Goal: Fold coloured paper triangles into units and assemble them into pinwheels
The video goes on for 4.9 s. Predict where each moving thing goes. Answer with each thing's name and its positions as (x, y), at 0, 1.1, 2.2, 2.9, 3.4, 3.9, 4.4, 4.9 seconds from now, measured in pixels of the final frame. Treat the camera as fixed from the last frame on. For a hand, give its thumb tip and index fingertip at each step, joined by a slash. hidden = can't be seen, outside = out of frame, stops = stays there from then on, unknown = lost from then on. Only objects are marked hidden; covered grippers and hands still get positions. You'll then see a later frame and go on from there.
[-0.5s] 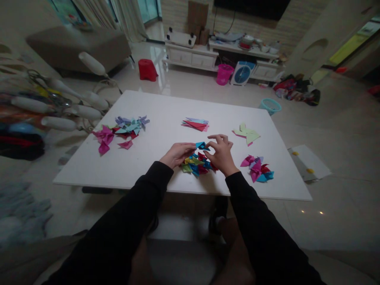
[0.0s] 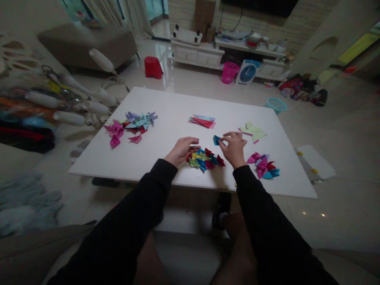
pink folded paper unit: (135, 139) (135, 139) (153, 130) (201, 142) (201, 144) (195, 169) (199, 166) (218, 166)
left hand: (199, 141)/(199, 141) (186, 128)/(191, 136) (164, 140)/(163, 135) (199, 158)/(204, 151) (198, 155)/(201, 153) (190, 144)/(194, 143) stops
right hand: (219, 141)/(218, 144) (186, 157)/(179, 135) (213, 148)/(214, 125) (205, 143)/(206, 145) (203, 144)/(205, 149) (195, 169)/(199, 169) (199, 168)/(202, 168) (218, 170)/(220, 167)

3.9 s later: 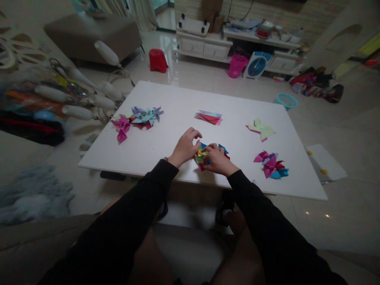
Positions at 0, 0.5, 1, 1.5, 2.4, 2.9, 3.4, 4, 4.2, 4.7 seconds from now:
pink folded paper unit: (202, 166) (207, 164) (227, 164) (225, 163) hidden hidden hidden hidden hidden hidden
magenta folded paper unit: (122, 137) (122, 137) (122, 137) (122, 137) (120, 134) (156, 136) (191, 139) (198, 141) (198, 143) hidden
left hand: (198, 141)/(202, 140) (196, 141)/(200, 139) (197, 140)/(201, 139) (196, 140)/(200, 138) (136, 140)/(129, 140) (154, 138)/(149, 137) (194, 148)/(193, 149) (199, 144)/(199, 140) (201, 146)/(200, 143) (207, 150)/(214, 143)
right hand: (201, 166)/(205, 167) (206, 165)/(209, 165) (225, 168)/(227, 165) (225, 166)/(225, 165) (221, 153)/(220, 154) (222, 151)/(222, 152) (217, 151)/(217, 153) (220, 152)/(220, 154) (220, 152)/(219, 155) (207, 160)/(200, 136)

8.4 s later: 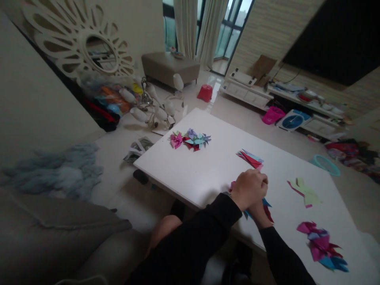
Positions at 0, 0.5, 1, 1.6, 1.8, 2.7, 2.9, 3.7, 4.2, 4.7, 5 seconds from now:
lavender paper pinwheel: (206, 139) (206, 140) (222, 154) (256, 182) (262, 181) (276, 190) (275, 190) (274, 193) (275, 194) (272, 193) (271, 189)
left hand: (263, 183)/(266, 186) (258, 171)/(263, 173) (255, 170)/(259, 171) (258, 188)/(260, 183) (259, 186)/(264, 184) (281, 196)/(274, 186) (280, 196)/(276, 188) (274, 193)/(278, 194) (276, 194)/(279, 193) (276, 194)/(277, 192) (277, 193)/(275, 189)

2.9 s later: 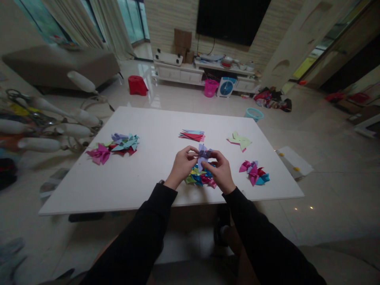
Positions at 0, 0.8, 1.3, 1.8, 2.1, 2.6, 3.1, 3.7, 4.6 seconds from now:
lavender paper pinwheel: (203, 155) (203, 158) (204, 158) (202, 159) (202, 156) (202, 156) (204, 162) (205, 164) (206, 165)
left hand: (201, 159)/(198, 154) (198, 159)/(201, 158) (200, 159)/(201, 157) (200, 159)/(201, 157) (200, 158)/(199, 155) (201, 159)/(200, 157) (203, 163)/(201, 160) (204, 167)/(203, 164) (204, 168)/(203, 166)
right hand: (202, 162)/(206, 154) (202, 162)/(203, 153) (202, 161)/(203, 155) (201, 161)/(203, 155) (205, 159)/(210, 152) (205, 159)/(208, 159) (211, 154)/(210, 157) (206, 158)/(207, 157) (208, 154)/(209, 158)

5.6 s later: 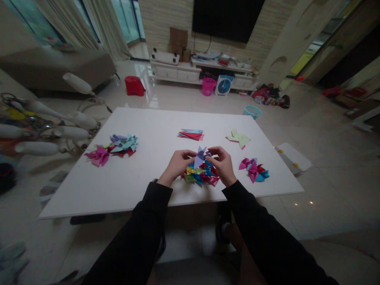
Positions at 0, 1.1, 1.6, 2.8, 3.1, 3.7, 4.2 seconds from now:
lavender paper pinwheel: (201, 156) (201, 158) (201, 156) (223, 157) (247, 168) (249, 168) (250, 169)
left hand: (199, 159)/(199, 157) (199, 161)/(200, 158) (199, 160)/(200, 157) (197, 160)/(196, 153) (199, 160)/(199, 155) (199, 159)/(200, 156) (191, 162)/(193, 155)
right hand: (206, 157)/(208, 151) (207, 155)/(207, 153) (205, 158)/(208, 153) (225, 158)/(225, 155) (251, 169)/(249, 168) (234, 163)/(232, 159) (165, 174)/(158, 166)

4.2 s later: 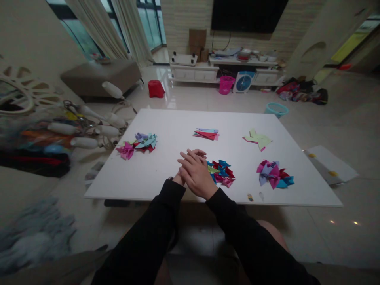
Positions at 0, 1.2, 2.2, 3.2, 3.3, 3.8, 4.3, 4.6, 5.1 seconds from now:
light teal paper pinwheel: (148, 142) (153, 141) (221, 145) (221, 151) (221, 152) (221, 153) (222, 150) (220, 150) (217, 149)
left hand: (204, 161)/(207, 154) (151, 145)/(150, 145) (217, 145)/(207, 140) (219, 152)/(214, 143) (220, 153)/(214, 143) (220, 154)/(214, 145) (221, 156)/(215, 147) (219, 153)/(213, 146) (213, 153)/(211, 151)
right hand: (179, 170)/(174, 162) (204, 165)/(200, 159) (224, 149)/(223, 149) (223, 151)/(222, 151) (223, 152)/(222, 151) (223, 153)/(223, 153) (225, 151)/(228, 150) (222, 153)/(225, 151) (228, 152)/(228, 145)

